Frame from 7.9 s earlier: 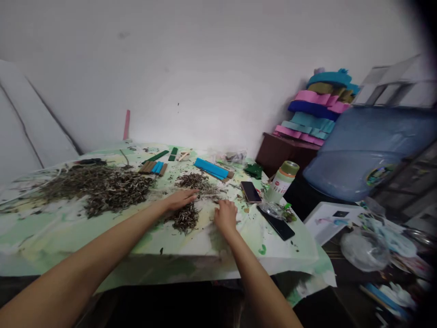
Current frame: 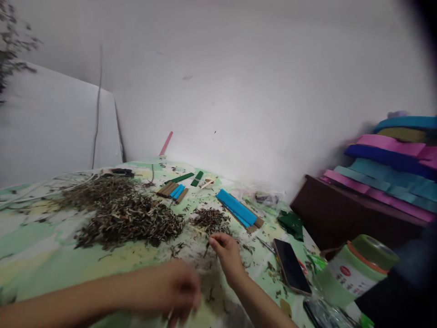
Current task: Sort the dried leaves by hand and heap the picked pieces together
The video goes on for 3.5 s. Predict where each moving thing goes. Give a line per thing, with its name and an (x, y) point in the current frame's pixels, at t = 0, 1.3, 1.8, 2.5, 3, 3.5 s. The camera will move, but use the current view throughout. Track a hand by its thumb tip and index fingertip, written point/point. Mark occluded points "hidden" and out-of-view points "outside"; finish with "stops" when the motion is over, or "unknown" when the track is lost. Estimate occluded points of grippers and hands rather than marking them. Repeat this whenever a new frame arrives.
dried leaf sprig: (208, 244) (194, 227) stops
left hand: (193, 247)/(192, 247) (195, 228)/(191, 233) (192, 220)/(187, 225) (194, 224)/(192, 225) (195, 229)/(193, 232) (191, 225)/(191, 225)
right hand: (210, 239)/(209, 241) (195, 227)/(195, 232) (199, 225)/(198, 230) (193, 228)/(193, 229) (197, 227)/(197, 228) (200, 226)/(201, 227)

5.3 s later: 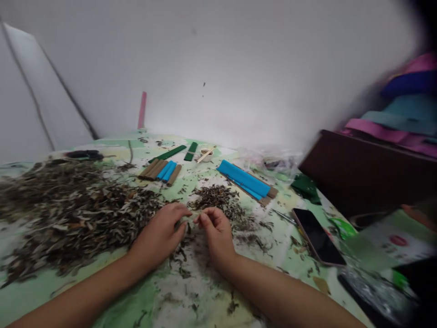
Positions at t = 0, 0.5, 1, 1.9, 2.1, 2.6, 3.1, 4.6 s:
small heap of dried leaves: (218, 200) (218, 200) (218, 200) (218, 200) (212, 208) (206, 203) (204, 203) (215, 200)
dried leaf sprig: (194, 214) (143, 211) hidden hidden hidden hidden hidden hidden
right hand: (201, 215)/(199, 218) (152, 218)/(141, 222) (115, 152)/(106, 129) (223, 199)/(222, 202) (229, 195)/(229, 200) (205, 215)/(203, 198) (209, 211)/(207, 203) (199, 216)/(197, 219)

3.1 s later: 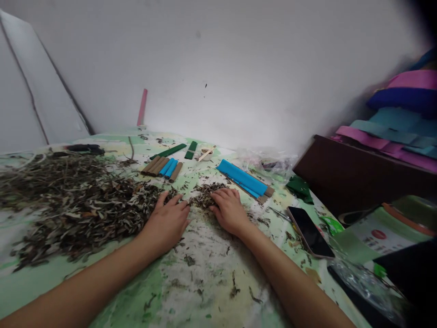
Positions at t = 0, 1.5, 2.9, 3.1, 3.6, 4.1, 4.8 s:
small heap of dried leaves: (211, 197) (220, 196) stops
left hand: (189, 218)/(192, 214) (195, 212)/(198, 208) (194, 216)/(196, 221) (193, 216)/(196, 221) (196, 214)/(198, 217) (194, 213)/(195, 216) (195, 216)/(195, 220)
right hand: (212, 206)/(210, 199) (203, 210)/(202, 213) (207, 207)/(206, 209) (207, 206)/(206, 210) (206, 207)/(206, 211) (213, 204)/(211, 208) (202, 215)/(204, 221)

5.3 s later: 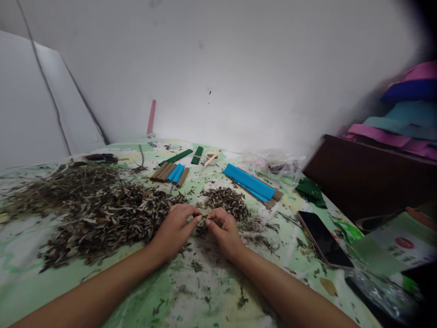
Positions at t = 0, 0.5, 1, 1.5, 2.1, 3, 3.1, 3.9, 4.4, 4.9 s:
left hand: (201, 216)/(202, 218) (201, 216)/(203, 220) (201, 218)/(201, 224) (193, 224)/(200, 218) (182, 222)/(186, 226) (203, 219)/(205, 219) (201, 217)/(202, 219) (202, 222)/(202, 225) stops
right hand: (207, 220)/(208, 225) (207, 217)/(208, 224) (213, 214)/(215, 223) (202, 227)/(205, 236) (244, 206)/(245, 210) (205, 221)/(205, 212) (205, 221)/(207, 217) (207, 222)/(208, 226) stops

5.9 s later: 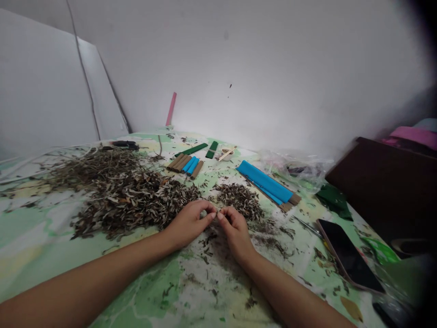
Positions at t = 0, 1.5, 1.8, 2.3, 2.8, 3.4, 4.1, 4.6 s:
small heap of dried leaves: (239, 200) (239, 200) (241, 204) (241, 212) (240, 220) (239, 213) (246, 214) (246, 214)
small dried leaf piece: hidden hidden hidden hidden hidden hidden (219, 210) (221, 222)
left hand: (214, 213)/(215, 217) (201, 209)/(199, 216) (221, 239)/(216, 241) (209, 225)/(207, 231) (210, 223)/(207, 229) (212, 219)/(209, 224) (219, 211)/(217, 216) (221, 224)/(217, 230)
right hand: (219, 213)/(218, 219) (253, 202)/(248, 202) (249, 194)/(245, 193) (233, 183)/(231, 185) (240, 201)/(235, 197) (232, 209)/(227, 209) (215, 211)/(216, 212) (219, 226)/(222, 231)

